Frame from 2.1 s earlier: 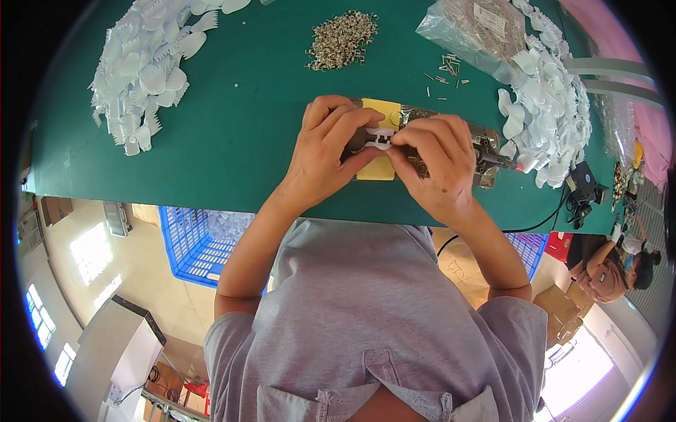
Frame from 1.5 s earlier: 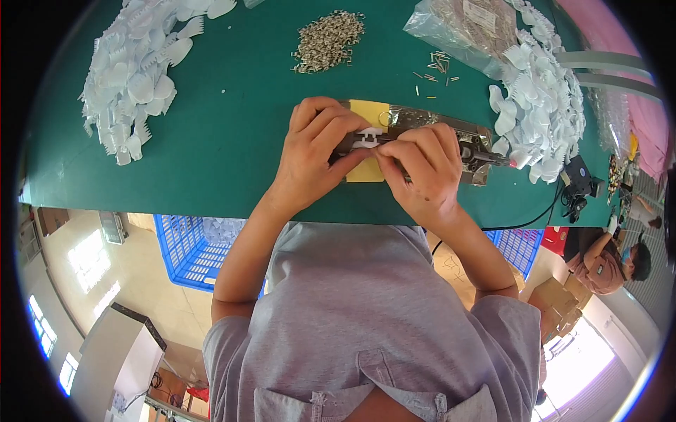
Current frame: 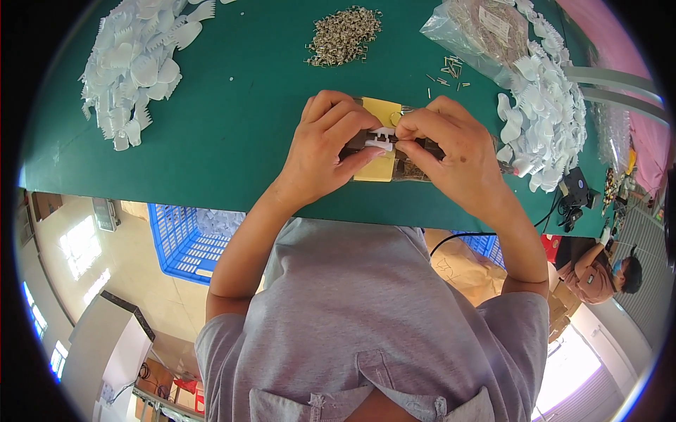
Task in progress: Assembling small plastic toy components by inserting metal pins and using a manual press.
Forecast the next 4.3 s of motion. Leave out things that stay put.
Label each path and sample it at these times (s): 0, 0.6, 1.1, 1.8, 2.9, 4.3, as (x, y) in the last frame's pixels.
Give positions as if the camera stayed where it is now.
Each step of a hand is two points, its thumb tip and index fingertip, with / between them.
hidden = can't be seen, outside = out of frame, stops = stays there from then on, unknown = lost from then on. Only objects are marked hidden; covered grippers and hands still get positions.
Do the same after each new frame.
press lever with red handle: (508, 169) hidden hidden hidden hidden (527, 177)
small metal spring: hidden hidden (386, 68) (382, 136) (381, 137) (375, 138)
right hand: (404, 143)/(404, 130) (381, 72)/(381, 65) (391, 69)/(398, 68) (393, 139)/(397, 133) (388, 134)/(392, 128) (555, 169)/(546, 178)

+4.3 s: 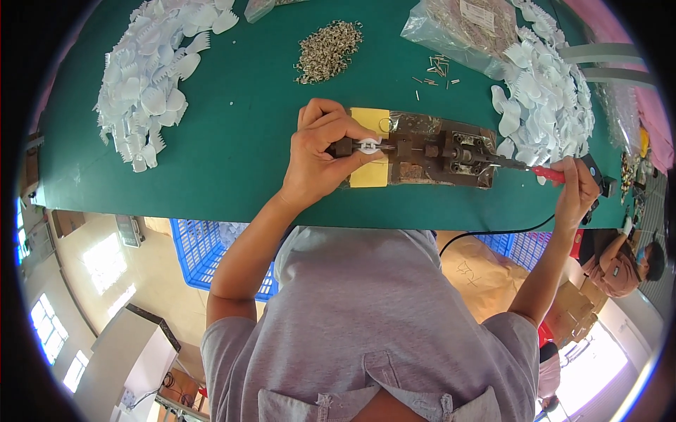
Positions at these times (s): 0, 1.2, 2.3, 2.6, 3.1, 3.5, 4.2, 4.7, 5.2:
white plastic claw clip: (369, 146) (245, 217) hidden hidden hidden hidden hidden hidden hidden
press lever with red handle: (531, 169) (519, 165) (510, 164) stops
white plastic toothed clip half: hidden hidden hidden (323, 156) (373, 166) (374, 157) (373, 155) stops
white plastic toothed clip half: hidden hidden hidden hidden (507, 109) (494, 96) (366, 141) stops
left hand: (375, 157)/(369, 139) (257, 222)/(243, 196) (182, 60)/(173, 55) (319, 169)/(313, 156) (356, 176)/(357, 167) (365, 162)/(358, 152) (362, 163)/(353, 162) (359, 162)/(364, 133) (365, 159)/(361, 135)
right hand: (559, 157)/(551, 167) (570, 146)/(559, 170) (492, 94)/(492, 87) (491, 95)/(489, 85) (507, 118)/(499, 96) (505, 102)/(503, 88) (390, 139)/(376, 133) (384, 159)/(385, 154) (383, 149)/(392, 137)

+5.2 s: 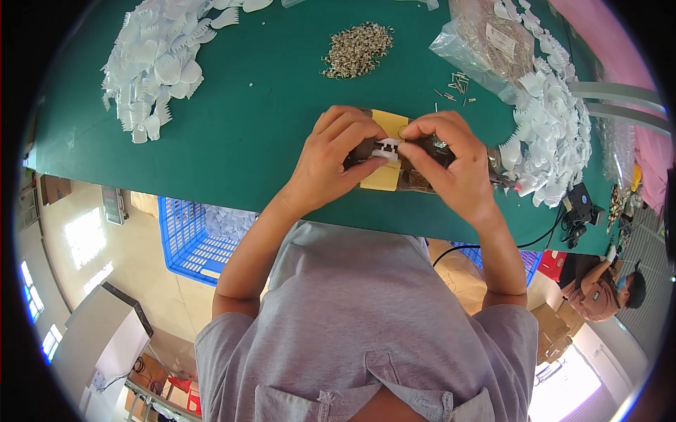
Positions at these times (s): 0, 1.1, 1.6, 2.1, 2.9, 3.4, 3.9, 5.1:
small metal spring: hidden hidden hidden hidden (379, 63) (393, 70) (390, 146) (387, 150)
thin metal pin: hidden (477, 107) (470, 109) (401, 152) stops
right hand: (401, 154)/(411, 143) (478, 112)/(483, 110) (473, 113)/(476, 112) (409, 153)/(411, 144) (387, 69)/(386, 63) (399, 73)/(400, 68) (398, 150)/(400, 145) (524, 163)/(516, 156)

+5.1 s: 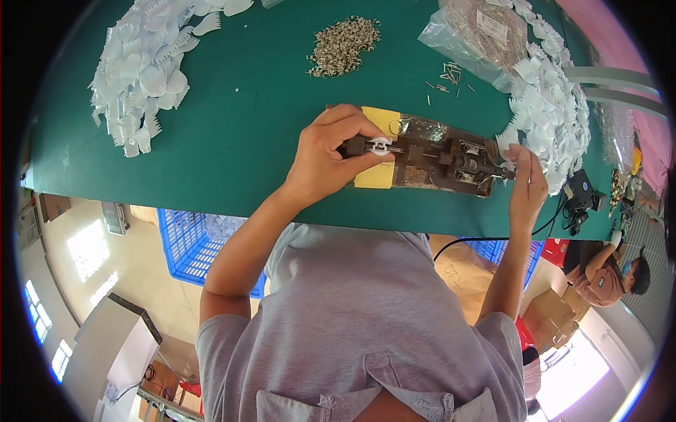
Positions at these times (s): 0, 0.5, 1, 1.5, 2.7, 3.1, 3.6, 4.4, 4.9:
press lever with red handle: (507, 174) (530, 182) (511, 173) (523, 179) (511, 177) stops
white plastic toothed clip half: (379, 151) (374, 151) (361, 148) (291, 213) hidden hidden hidden hidden hidden
white plastic toothed clip half: (380, 141) (375, 143) (363, 140) (278, 203) hidden hidden hidden hidden hidden
white plastic toothed clip half: hidden hidden hidden hidden (336, 183) (375, 169) (382, 161) (379, 155) (377, 153)
small metal spring: (380, 147) (374, 147) (362, 143) hidden hidden hidden hidden hidden hidden
left hand: (385, 159)/(377, 139) (377, 154)/(374, 139) (366, 153)/(365, 140) (294, 211)/(283, 188) (335, 181)/(327, 164) (359, 176)/(374, 159) (365, 166)/(378, 158) (368, 159)/(375, 147) (366, 153)/(370, 149)
right hand: (522, 151)/(514, 145) (558, 160)/(542, 152) (523, 140)/(517, 148) (575, 163)/(563, 188) (480, 91)/(482, 88) (461, 97)/(465, 95) (404, 151)/(404, 143) (397, 169)/(394, 159) (508, 145)/(499, 125)

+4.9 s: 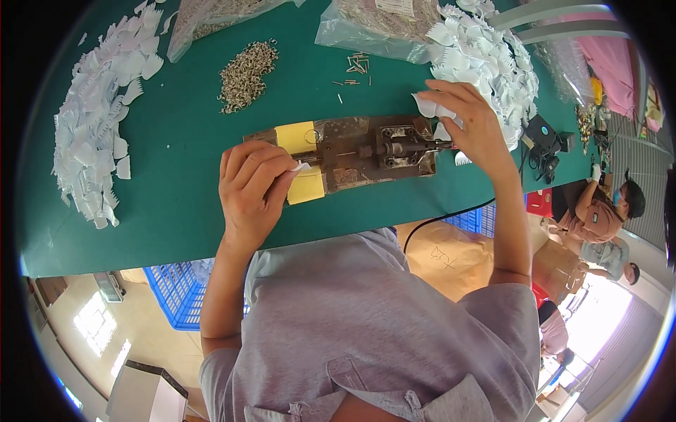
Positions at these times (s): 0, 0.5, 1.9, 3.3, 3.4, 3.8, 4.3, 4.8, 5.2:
white plastic toothed clip half: (431, 107) (302, 133) (292, 159) stops
small metal spring: hidden hidden hidden hidden hidden (302, 88) (289, 86) (305, 83) (304, 86)
thin metal pin: hidden hidden (356, 91) (311, 161) stops
left hand: (291, 170)/(290, 165) (298, 173)/(294, 166) (296, 174)/(284, 162) (300, 171)/(285, 152) stops
right hand: (441, 115)/(424, 98) (336, 124)/(327, 112) (364, 89)/(365, 86) (275, 90)/(276, 82) (275, 88)/(278, 81) (305, 83)/(306, 81) (296, 87)/(291, 83) (312, 75)/(308, 69) (306, 86)/(308, 80)

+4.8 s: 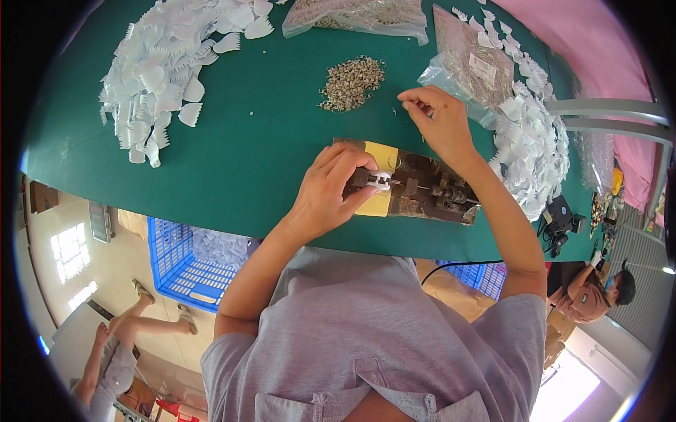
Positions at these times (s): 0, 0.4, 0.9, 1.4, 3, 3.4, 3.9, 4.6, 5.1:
press lever with red handle: (489, 204) (489, 204) (489, 204) (489, 204) (489, 204) (489, 204) (489, 203) (506, 208) (505, 204)
small metal spring: (394, 111) (392, 113) (398, 109) (386, 175) hidden (382, 179) (377, 179) (373, 179) (373, 173)
right hand: (403, 106)/(401, 99) (395, 114)/(397, 109) (403, 109)/(403, 104) (393, 172)/(395, 170) (384, 180)/(395, 164) (389, 178)/(400, 157) (498, 207)/(500, 195) (549, 199)/(532, 201) (516, 174)/(509, 201)

